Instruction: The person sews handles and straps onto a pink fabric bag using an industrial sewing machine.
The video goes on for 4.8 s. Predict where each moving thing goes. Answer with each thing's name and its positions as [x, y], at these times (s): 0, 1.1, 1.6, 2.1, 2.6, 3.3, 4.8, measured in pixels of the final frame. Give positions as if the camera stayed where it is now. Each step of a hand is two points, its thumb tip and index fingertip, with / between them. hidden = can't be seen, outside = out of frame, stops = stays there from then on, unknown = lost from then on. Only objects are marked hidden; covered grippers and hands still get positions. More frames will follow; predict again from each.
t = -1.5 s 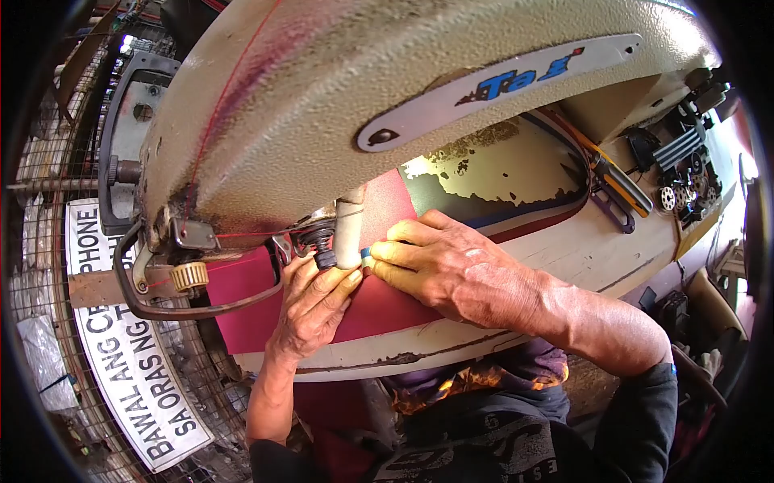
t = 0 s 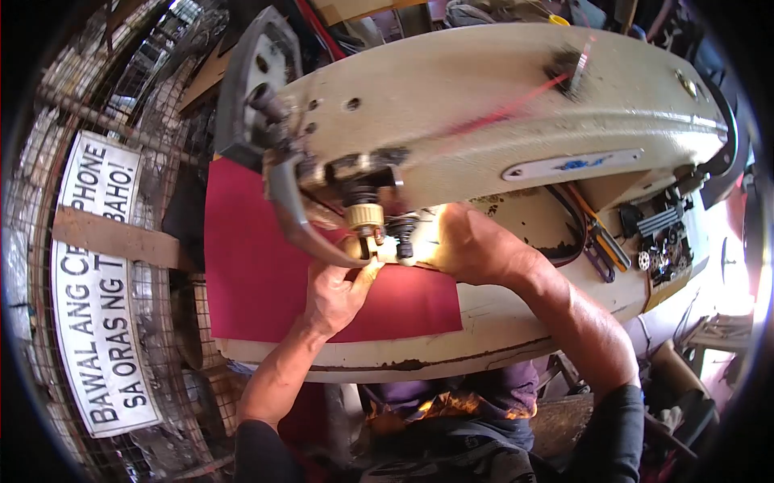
striped webbing strap: [576, 235] [568, 232] [570, 234] [571, 231] [574, 233] [571, 232] [556, 227]
left hand: [379, 262]/[378, 248] [375, 273]/[382, 255] [373, 271]/[385, 246] [362, 273]/[379, 267] [353, 266]/[381, 251] [366, 286]/[383, 263] [386, 274]/[384, 270]
right hand: [411, 266]/[415, 250] [404, 262]/[405, 263] [403, 271]/[423, 261] [395, 281]/[425, 271] [406, 271]/[421, 264] [400, 276]/[422, 266] [384, 276]/[402, 267]

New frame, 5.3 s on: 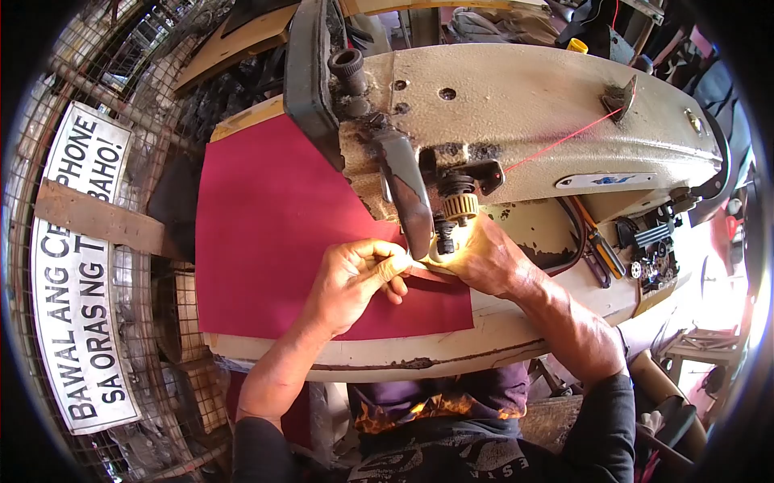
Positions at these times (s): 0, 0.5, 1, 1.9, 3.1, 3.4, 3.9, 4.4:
striped webbing strap: [578, 235] [578, 233] [567, 235] [583, 256] [567, 230] [561, 225] [541, 248] [524, 236]
left hand: [400, 258]/[410, 259] [401, 264]/[401, 264] [398, 264]/[399, 265] [401, 328]/[408, 316] [400, 259]/[399, 262] [361, 233]/[372, 226] [364, 256]/[369, 250] [374, 274]/[374, 258]
right hand: [415, 265]/[434, 253] [418, 275]/[416, 258] [420, 276]/[416, 254] [421, 343]/[421, 324] [421, 299]/[401, 276] [417, 289]/[400, 267] [422, 295]/[394, 265] [415, 301]/[397, 258]

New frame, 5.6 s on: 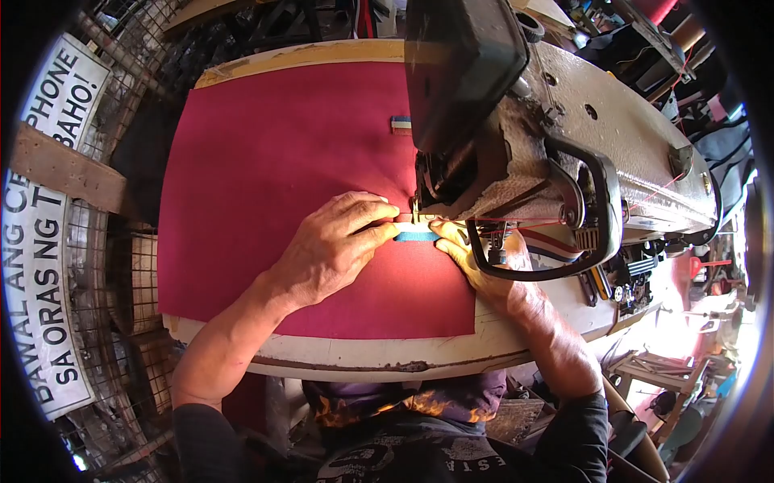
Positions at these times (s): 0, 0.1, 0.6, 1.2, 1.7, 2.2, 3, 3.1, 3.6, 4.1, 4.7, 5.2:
striped webbing strap: [550, 245] [550, 246] [552, 246] [555, 244] [567, 248] [577, 241] [581, 239] [580, 240] [584, 238] [581, 236] [579, 235] [572, 237]
left hand: [377, 240]/[402, 226] [377, 239]/[404, 225] [376, 245]/[398, 230] [390, 248]/[405, 231] [393, 249]/[401, 236] [393, 257]/[400, 237] [397, 273]/[403, 238] [397, 272]/[403, 238] [393, 269]/[403, 236] [393, 258]/[403, 224] [394, 251]/[402, 216] [393, 249]/[401, 220]
right hand: [460, 255]/[448, 241] [460, 256]/[448, 242] [460, 255]/[450, 242] [454, 247]/[449, 234] [451, 253]/[443, 243] [451, 255]/[441, 247] [452, 249]/[444, 246] [453, 249]/[444, 244] [455, 251]/[446, 244] [714, 236]/[719, 210] [702, 142]/[697, 152] [700, 234]/[702, 222]

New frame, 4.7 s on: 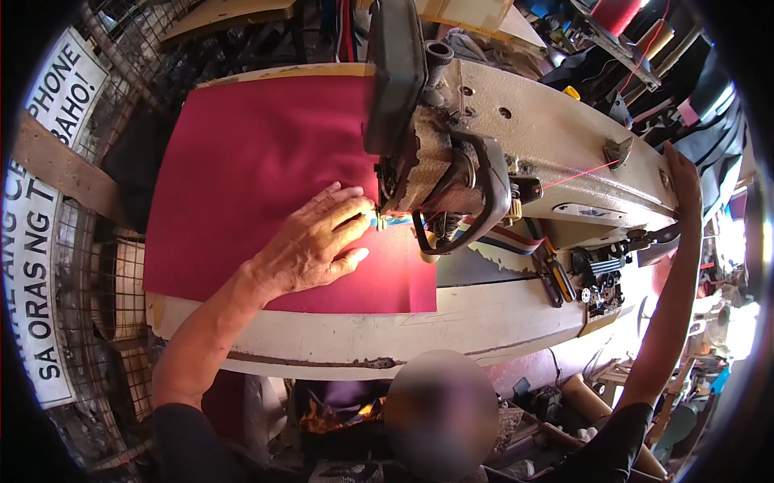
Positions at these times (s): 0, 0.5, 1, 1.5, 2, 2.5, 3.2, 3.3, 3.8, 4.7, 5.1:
pink fabric bag panel: [290, 187] [283, 187] [289, 186] [290, 186] [271, 233] [360, 306] [333, 290] stops
striped webbing strap: [532, 234] [525, 236] [500, 239] [502, 238] [378, 223] [289, 95] [330, 79] [329, 79] [332, 80] [328, 80] [325, 80]
left hand: [360, 254]/[367, 221] [360, 252]/[367, 225] [358, 248]/[365, 224] [358, 246]/[366, 223] [376, 259]/[373, 220] [394, 288]/[385, 242] [370, 276]/[364, 231] [363, 272]/[363, 230] [354, 248]/[368, 232] [354, 252]/[372, 239] [358, 257]/[373, 241]
right hand: [666, 144]/[663, 155] [670, 233]/[673, 222] [685, 182]/[683, 170] [685, 220]/[679, 215] [655, 235]/[647, 225] [638, 259]/[653, 249] [398, 271]/[391, 242] [398, 270]/[391, 242] [396, 271]/[390, 242] [393, 272]/[388, 243] [397, 267]/[393, 239]

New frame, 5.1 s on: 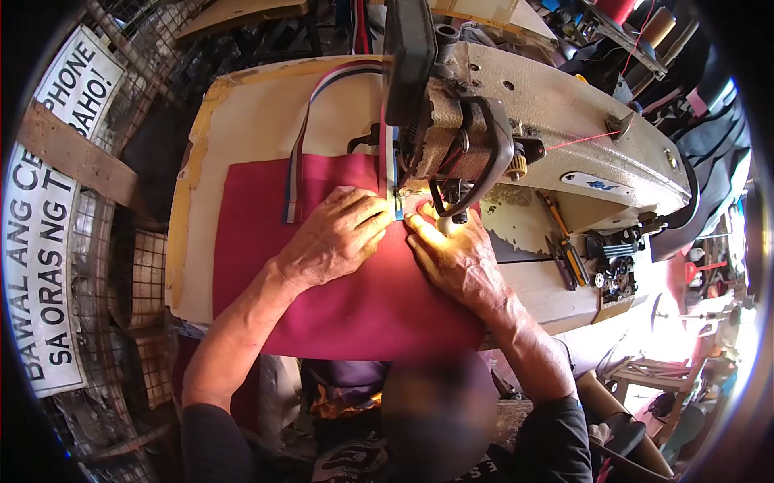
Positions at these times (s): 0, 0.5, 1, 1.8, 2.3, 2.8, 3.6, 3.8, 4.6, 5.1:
pink fabric bag panel: [353, 262] [354, 264] [352, 258] [350, 252] [349, 248] [347, 256] [371, 300] [461, 292] [456, 270] [456, 262]
striped webbing strap: [345, 66] [343, 70] [344, 67] [341, 62] [345, 62] [341, 62] [314, 68] [202, 201] [204, 265] [208, 265]
left hand: [377, 234]/[391, 217] [377, 234]/[394, 216] [378, 238]/[393, 209] [377, 228]/[390, 198] [376, 225]/[391, 195] [375, 227]/[395, 194] [385, 231]/[393, 202] [420, 248]/[393, 211] [433, 259]/[394, 217] [430, 269]/[393, 218]
right hand: [415, 244]/[411, 217] [412, 247]/[410, 220] [415, 253]/[410, 216] [680, 149]/[678, 151] [695, 167]/[698, 149] [689, 207]/[691, 198] [481, 375]/[480, 364] [602, 279]/[611, 253] [457, 247]/[463, 201] [518, 217]/[527, 173]

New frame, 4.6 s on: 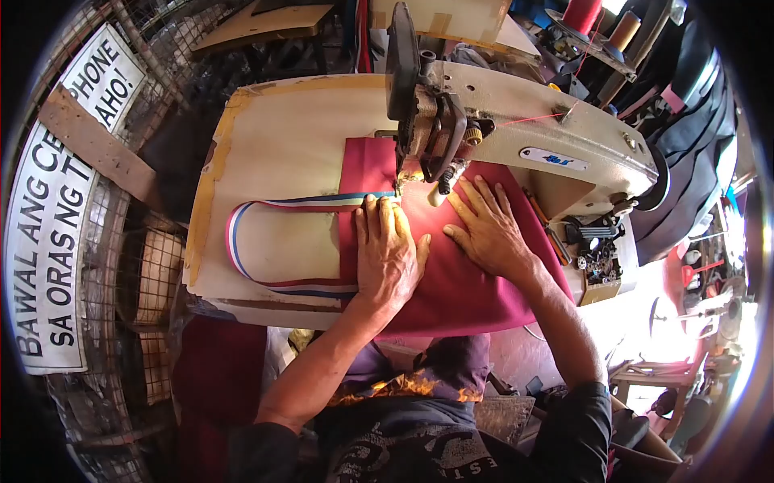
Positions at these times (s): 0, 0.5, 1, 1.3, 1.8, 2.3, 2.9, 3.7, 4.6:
pink fabric bag panel: [447, 248] [447, 241] [451, 239] [453, 239] [453, 237] [450, 235] [458, 243] [412, 214] [384, 172]
striped webbing strap: [230, 238] [234, 236] [235, 231] [236, 228] [234, 222] [233, 219] [237, 216] [282, 320] [442, 330]
left hand: [427, 239]/[394, 202] [425, 247]/[393, 202] [423, 241]/[393, 196] [422, 236]/[392, 191] [408, 219]/[389, 180] [406, 219]/[386, 177] [385, 166]/[375, 131] [334, 169]/[331, 153] [396, 235]/[394, 195]
right hand: [448, 229]/[451, 191] [500, 205]/[505, 166] [553, 223]/[559, 188] [652, 123]/[655, 117] [644, 121]/[646, 135] [642, 129]/[641, 137] [602, 318]/[610, 299] [464, 202]/[461, 188] [422, 236]/[419, 209]

